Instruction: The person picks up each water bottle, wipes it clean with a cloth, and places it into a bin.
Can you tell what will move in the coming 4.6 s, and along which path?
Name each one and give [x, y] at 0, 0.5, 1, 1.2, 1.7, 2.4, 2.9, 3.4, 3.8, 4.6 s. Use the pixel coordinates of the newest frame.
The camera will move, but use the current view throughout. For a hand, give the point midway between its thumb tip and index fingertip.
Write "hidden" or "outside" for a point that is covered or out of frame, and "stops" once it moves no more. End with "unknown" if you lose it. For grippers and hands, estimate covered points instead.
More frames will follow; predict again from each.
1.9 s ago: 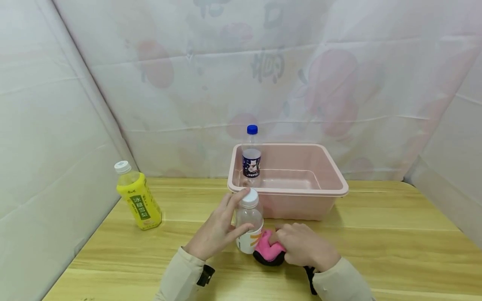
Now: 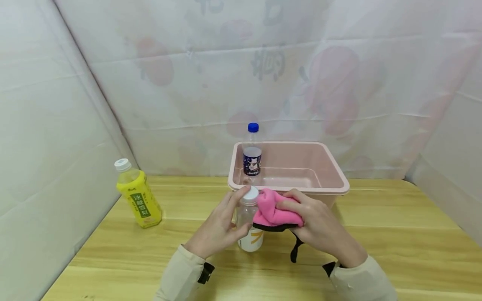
pink cloth with black trim: [276, 211] [269, 244] [271, 242] [272, 234] [274, 205] [272, 232] [268, 246] [275, 246] [288, 228] [292, 206]
right hand: [292, 216] [290, 247] [292, 242] [285, 230] [284, 204] [289, 236] [286, 247] [294, 245] [304, 229] [307, 207]

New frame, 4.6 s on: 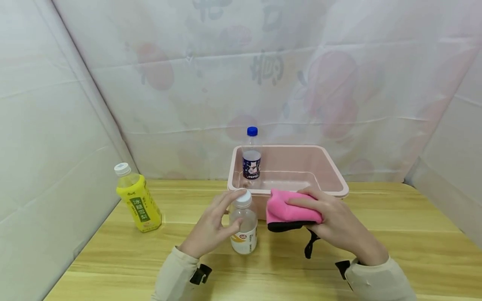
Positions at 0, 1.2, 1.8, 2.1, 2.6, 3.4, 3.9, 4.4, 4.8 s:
pink cloth with black trim: [291, 210] [270, 210] [270, 229] [266, 247] [269, 244] [271, 211] [270, 217] [265, 249] [269, 245]
right hand: [306, 211] [283, 219] [291, 240] [286, 255] [289, 247] [284, 211] [287, 219] [284, 253] [283, 244]

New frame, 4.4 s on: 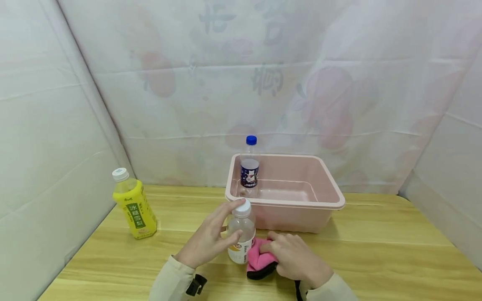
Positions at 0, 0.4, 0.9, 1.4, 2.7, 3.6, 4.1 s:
pink cloth with black trim: [262, 258] [266, 254] [269, 233] [271, 216] [263, 252] [269, 218] [268, 228]
right hand: [280, 262] [280, 253] [283, 231] [283, 218] [283, 255] [286, 221] [285, 234]

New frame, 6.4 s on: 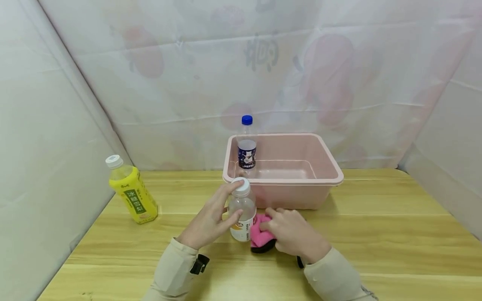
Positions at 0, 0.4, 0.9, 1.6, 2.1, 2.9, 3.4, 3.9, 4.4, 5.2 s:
pink cloth with black trim: [263, 232] [263, 232] [268, 205] [284, 198] [272, 191] [263, 200] [264, 226] [264, 233] [267, 210] [268, 191]
right hand: [279, 232] [280, 231] [286, 206] [300, 198] [285, 192] [281, 207] [283, 234] [284, 235] [281, 209] [280, 193]

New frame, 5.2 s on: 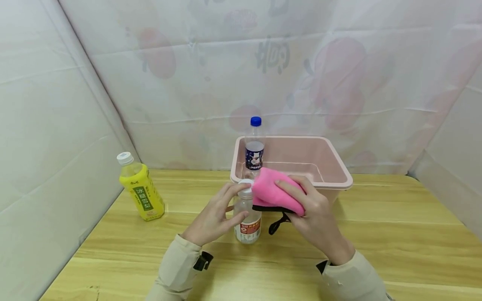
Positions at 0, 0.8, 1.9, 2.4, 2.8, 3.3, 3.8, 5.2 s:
pink cloth with black trim: [276, 192] [269, 240] [276, 200] [273, 198] [272, 234] [271, 237] [275, 208] [267, 235]
right hand: [289, 195] [290, 242] [289, 200] [287, 202] [289, 236] [286, 236] [291, 206] [286, 238]

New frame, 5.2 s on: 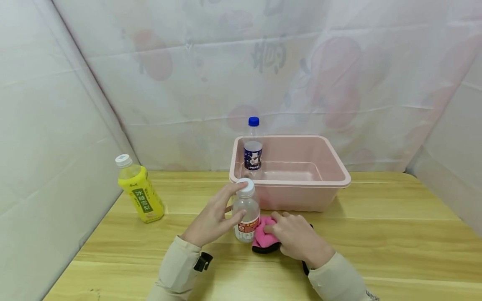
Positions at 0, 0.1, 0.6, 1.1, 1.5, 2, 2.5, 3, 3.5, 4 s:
pink cloth with black trim: [267, 234] [267, 234] [271, 220] [273, 198] [272, 198] [273, 223] [271, 233] [276, 213] [275, 195] [275, 200]
right hand: [285, 237] [286, 236] [284, 218] [288, 200] [287, 200] [288, 227] [288, 235] [291, 212] [289, 198] [290, 203]

